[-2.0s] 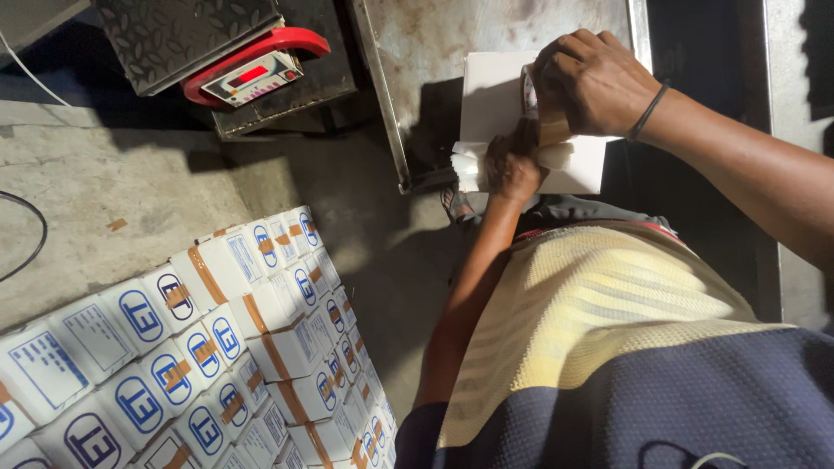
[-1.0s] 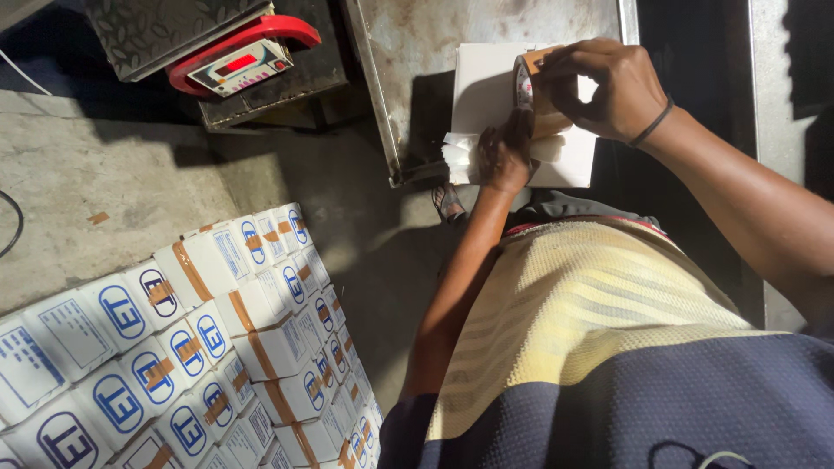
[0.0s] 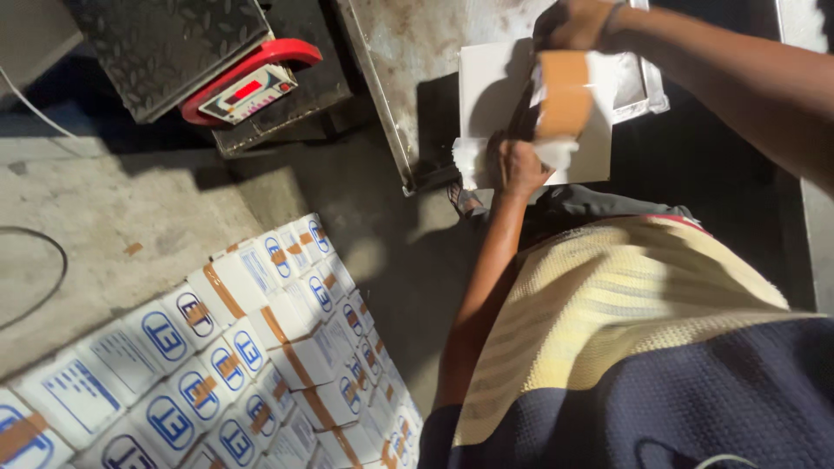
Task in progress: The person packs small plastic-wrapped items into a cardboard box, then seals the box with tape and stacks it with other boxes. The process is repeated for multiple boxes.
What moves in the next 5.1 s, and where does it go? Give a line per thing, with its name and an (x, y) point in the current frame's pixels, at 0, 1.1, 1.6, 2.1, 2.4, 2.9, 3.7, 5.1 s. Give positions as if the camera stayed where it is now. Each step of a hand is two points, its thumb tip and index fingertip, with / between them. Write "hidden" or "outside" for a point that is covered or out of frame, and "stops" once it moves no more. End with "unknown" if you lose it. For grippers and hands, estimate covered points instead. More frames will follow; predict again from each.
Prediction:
white taped cardboard box: (534, 115) hidden (530, 117) (530, 117) (530, 117) (545, 127) outside (276, 86)
brown tape roll: (563, 94) hidden (529, 210) (501, 215) (402, 191) (416, 109) stops
white bundle of plastic sleeves: (489, 160) hidden (499, 214) (447, 246) (433, 257) (505, 247) (288, 137) (372, 165)
left hand: (567, 147)/(537, 118) (535, 190)/(515, 184) (526, 192)/(518, 197) (463, 238)/(453, 238) (452, 239)/(442, 240) (492, 205)/(485, 212) (287, 121)/(288, 126) (315, 134)/(330, 140)

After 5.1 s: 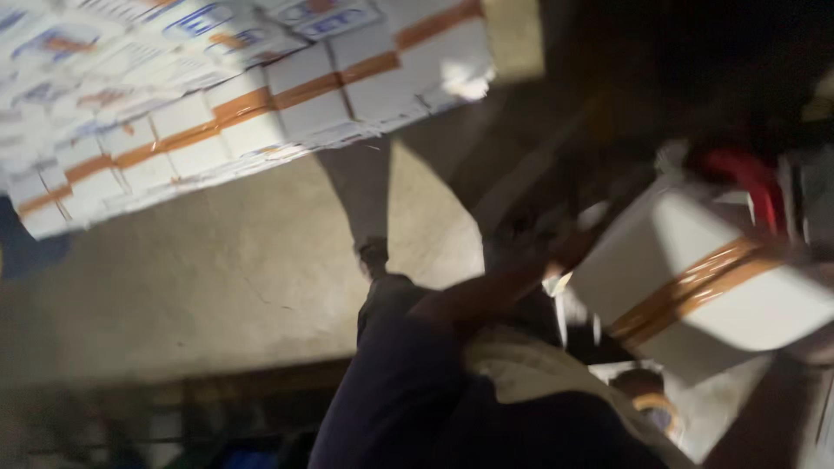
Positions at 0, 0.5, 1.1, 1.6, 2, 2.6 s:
white taped cardboard box: (697, 280) (278, 286) (64, 315) (21, 183) (21, 207) hidden
white bundle of plastic sleeves: (563, 289) (289, 320) (164, 360) (83, 180) (164, 239) (332, 159)
left hand: (611, 241)/(595, 242) (290, 304)/(309, 301) (156, 339)/(167, 330) (70, 176)/(87, 181) (148, 233)/(163, 235) (323, 177)/(327, 164)
right hand: (800, 273)/(785, 253) (279, 211)/(274, 219) (47, 297)/(51, 299) (40, 170)/(48, 163) (89, 246)/(97, 243) (227, 295)/(232, 295)

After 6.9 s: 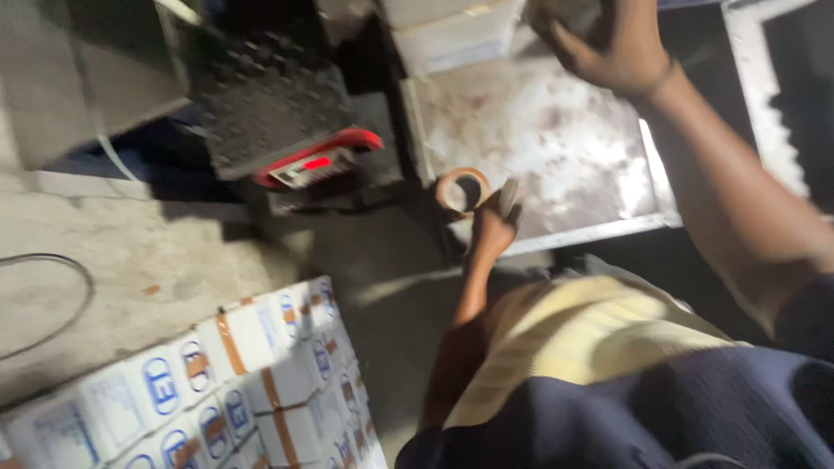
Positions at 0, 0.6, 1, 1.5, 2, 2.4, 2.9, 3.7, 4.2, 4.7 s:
white bundle of plastic sleeves: (507, 199) (582, 187) (518, 207) (524, 207) (548, 233) (537, 221) (604, 214) (637, 191) (626, 180) (642, 186)
open cardboard box with dividers: hidden (586, 83) (591, 160) (600, 157) (614, 153) stops
plastic-wrapped metal cylinder: hidden (783, 42) (783, 42) (634, 93) (585, 106) (574, 113) stops
clear plastic sleeve: hidden hidden hidden hidden hidden hidden (645, 159) (722, 202) (657, 158) (667, 161)
left hand: (522, 207)/(515, 192) (581, 198)/(573, 171) (528, 208)/(494, 177) (549, 206)/(524, 188) (552, 212)/(562, 201) (549, 191)/(558, 182) (603, 181)/(604, 171) (676, 189)/(659, 190) (632, 187)/(619, 174) (646, 189)/(637, 174)
right hand: (571, 56)/(574, 35) (587, 157)/(613, 134) (640, 228)/(642, 202) (574, 93)/(581, 95) (551, 102)/(566, 103) (577, 155)/(579, 145) (669, 166)/(669, 171) (714, 186)/(708, 148) unknown

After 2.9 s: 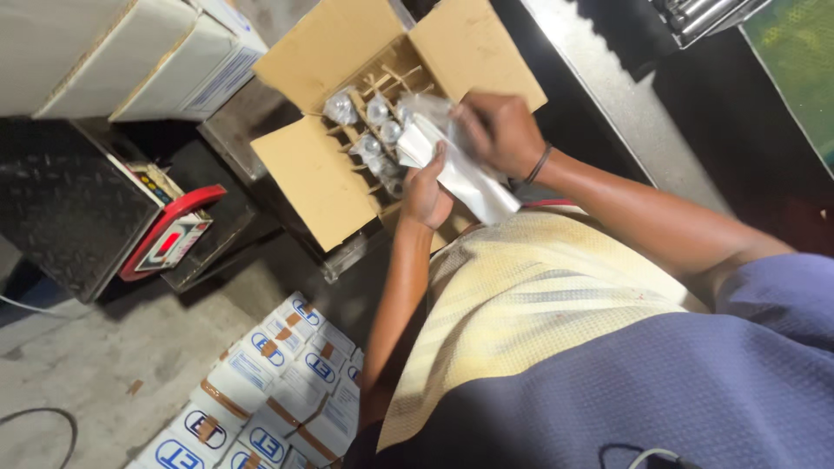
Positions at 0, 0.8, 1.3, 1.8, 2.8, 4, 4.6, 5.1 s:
white bundle of plastic sleeves: (450, 169) (451, 147) (429, 146) (447, 144) (390, 240) (441, 118) (435, 147) (442, 134)
shiny metal cylinder: hidden hidden hidden (590, 7) (393, 182) (383, 197) stops
clear plastic sleeve: (437, 117) (506, 141) (431, 123) (439, 123) (393, 182) (383, 197) stops
clear plastic sleeve: hidden hidden hidden hidden hidden (474, 135) (453, 120) (449, 105)
left hand: (429, 141)/(435, 125) (482, 131)/(472, 135) (438, 150)/(420, 143) (451, 146)/(437, 135) (381, 222)/(390, 206) (466, 121)/(460, 122) (453, 140)/(440, 153) (460, 128)/(456, 133)
right hand: (460, 114)/(468, 115) (497, 124)/(483, 84) unknown

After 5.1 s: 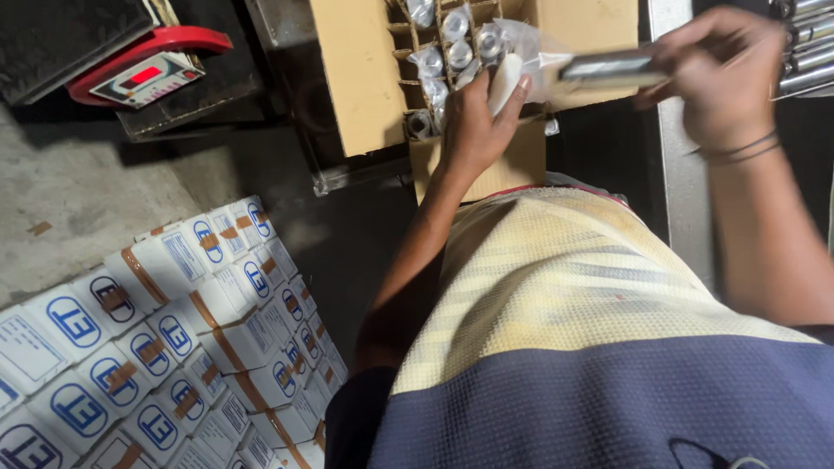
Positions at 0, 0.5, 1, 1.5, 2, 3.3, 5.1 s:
white bundle of plastic sleeves: (504, 85) (408, 161) (405, 158) (488, 80) (477, 97) (437, 150) (461, 93)
shiny metal cylinder: (610, 68) (440, 94) (414, 103) stops
shiny metal cylinder: hidden hidden hidden hidden hidden (489, 136) (409, 73)
clear plastic sleeve: (532, 55) (433, 92) (414, 103) stops
clear plastic sleeve: hidden hidden hidden (511, 94) (466, 77) (489, 136) (409, 73)
left hand: (527, 86)/(517, 90) (395, 109)/(407, 119) (408, 132)/(416, 119) (505, 89)/(491, 90) (498, 95)/(476, 99) (440, 109)/(449, 128) (486, 95)/(470, 93)
right hand: (660, 62)/(672, 45) (461, 93)/(446, 81) (424, 79)/(408, 60) (519, 115)/(520, 73) (761, 4)/outside (493, 108)/(469, 123) unknown

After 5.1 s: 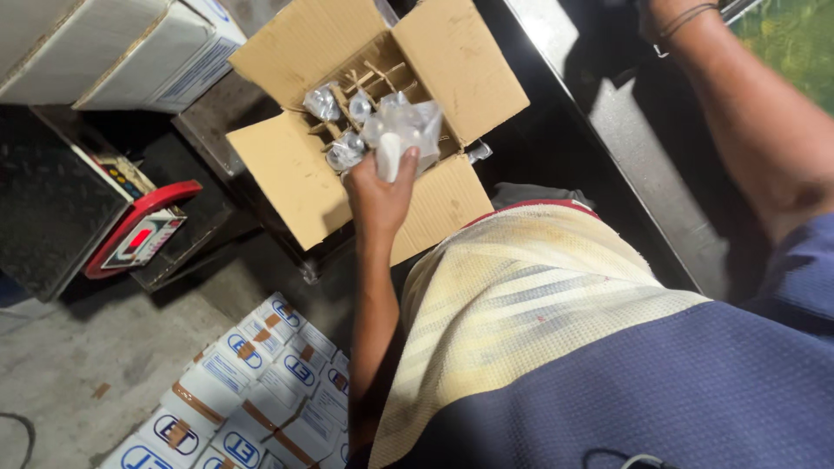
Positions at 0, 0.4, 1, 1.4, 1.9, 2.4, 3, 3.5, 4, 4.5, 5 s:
white bundle of plastic sleeves: (388, 156) (414, 153) (416, 181) (381, 236) (368, 233) (411, 147) (392, 154) (403, 149) (370, 220) (374, 232) (396, 131)
shiny metal cylinder: hidden (579, 13) (414, 87) (336, 122) (324, 137) stops
shiny metal cylinder: hidden hidden hidden hidden hidden hidden hidden (483, 109) (407, 183) (312, 112) (312, 112)
clear plastic sleeve: (407, 128) (436, 120) (425, 160) (336, 122) (324, 137) stops
clear plastic sleeve: hidden hidden hidden hidden hidden (431, 152) (422, 143) (421, 122) (401, 183) (312, 112) (312, 112)
left hand: (409, 150)/(398, 153) (431, 141)/(425, 141) (413, 156)/(422, 151) (356, 204)/(360, 208) (354, 210)/(357, 197) (419, 149)/(407, 143) (412, 150)/(399, 152) (421, 140)/(417, 140) (358, 181)/(368, 178) (366, 204)/(371, 193) (407, 135)/(401, 150)

